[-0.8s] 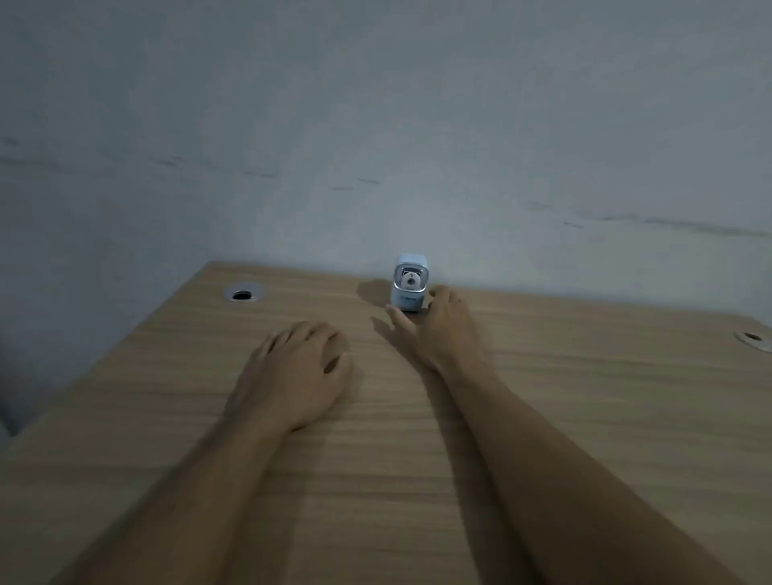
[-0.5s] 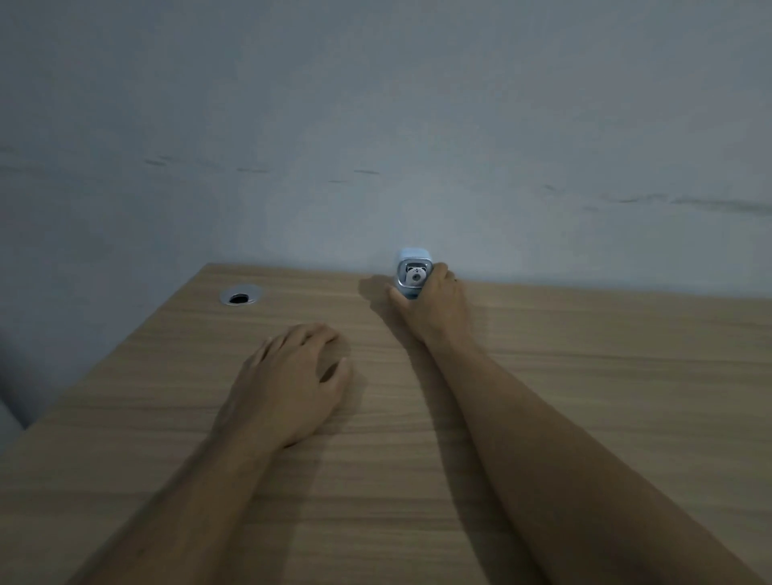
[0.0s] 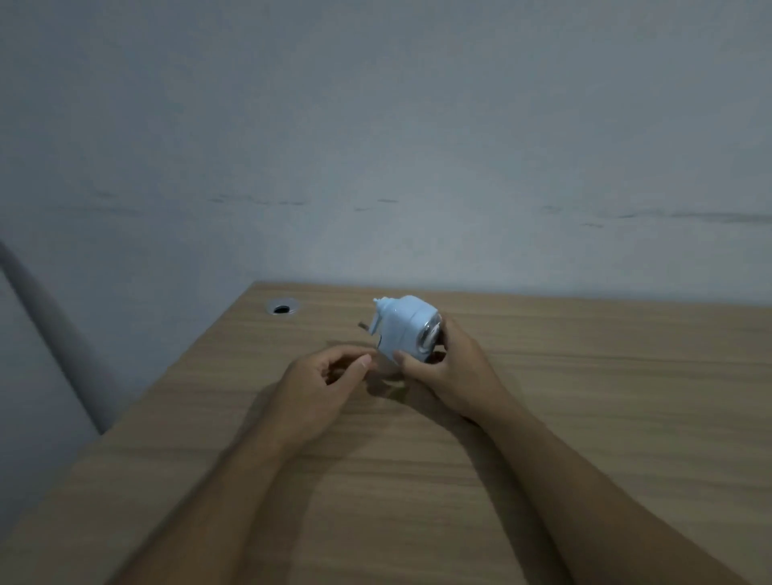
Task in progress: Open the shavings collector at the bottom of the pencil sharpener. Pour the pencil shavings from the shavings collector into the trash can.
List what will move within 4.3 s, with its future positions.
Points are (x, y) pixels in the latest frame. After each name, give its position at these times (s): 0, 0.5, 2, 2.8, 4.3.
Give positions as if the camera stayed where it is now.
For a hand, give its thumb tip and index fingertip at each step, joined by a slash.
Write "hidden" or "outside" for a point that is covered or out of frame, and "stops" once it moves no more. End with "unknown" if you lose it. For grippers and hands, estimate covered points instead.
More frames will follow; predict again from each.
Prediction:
light blue pencil sharpener: (408, 329) (404, 431) (384, 504) (358, 545) (358, 545)
translucent blue shavings collector: hidden hidden (315, 495) outside outside
left hand: (363, 359)/(375, 354) (376, 489)/(370, 433) outside/(284, 506) outside outside
right hand: (399, 359)/(413, 326) (399, 465)/(401, 390) (389, 562)/(389, 482) outside outside

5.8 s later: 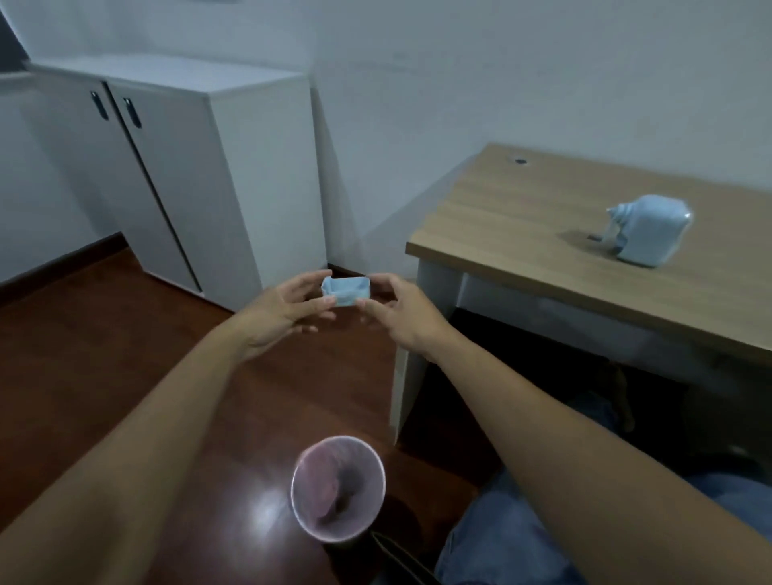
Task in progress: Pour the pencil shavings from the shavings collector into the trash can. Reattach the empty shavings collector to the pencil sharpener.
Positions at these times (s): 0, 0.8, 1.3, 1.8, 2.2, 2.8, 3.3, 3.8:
light blue pencil sharpener: (653, 230) (653, 230) (666, 215) (674, 186) (674, 189) (659, 194) (652, 192) (661, 173)
translucent blue shavings collector: (346, 291) (535, 199) (598, 215) (619, 204) (626, 209) (626, 208) (646, 218) (651, 198)
left hand: (333, 303)/(336, 278) (518, 211)/(518, 194) (584, 220)/(583, 203) (607, 211)/(607, 194) (613, 212)/(618, 196) (618, 214)/(632, 188) (605, 199)/(628, 189) (617, 187)/(649, 161)
right hand: (361, 302)/(371, 281) (654, 170)/(665, 140) (641, 236)/(652, 213) (655, 201)/(664, 185) (662, 205)/(662, 183) (646, 216)/(658, 195) (642, 217)/(666, 200) (637, 192)/(662, 178)

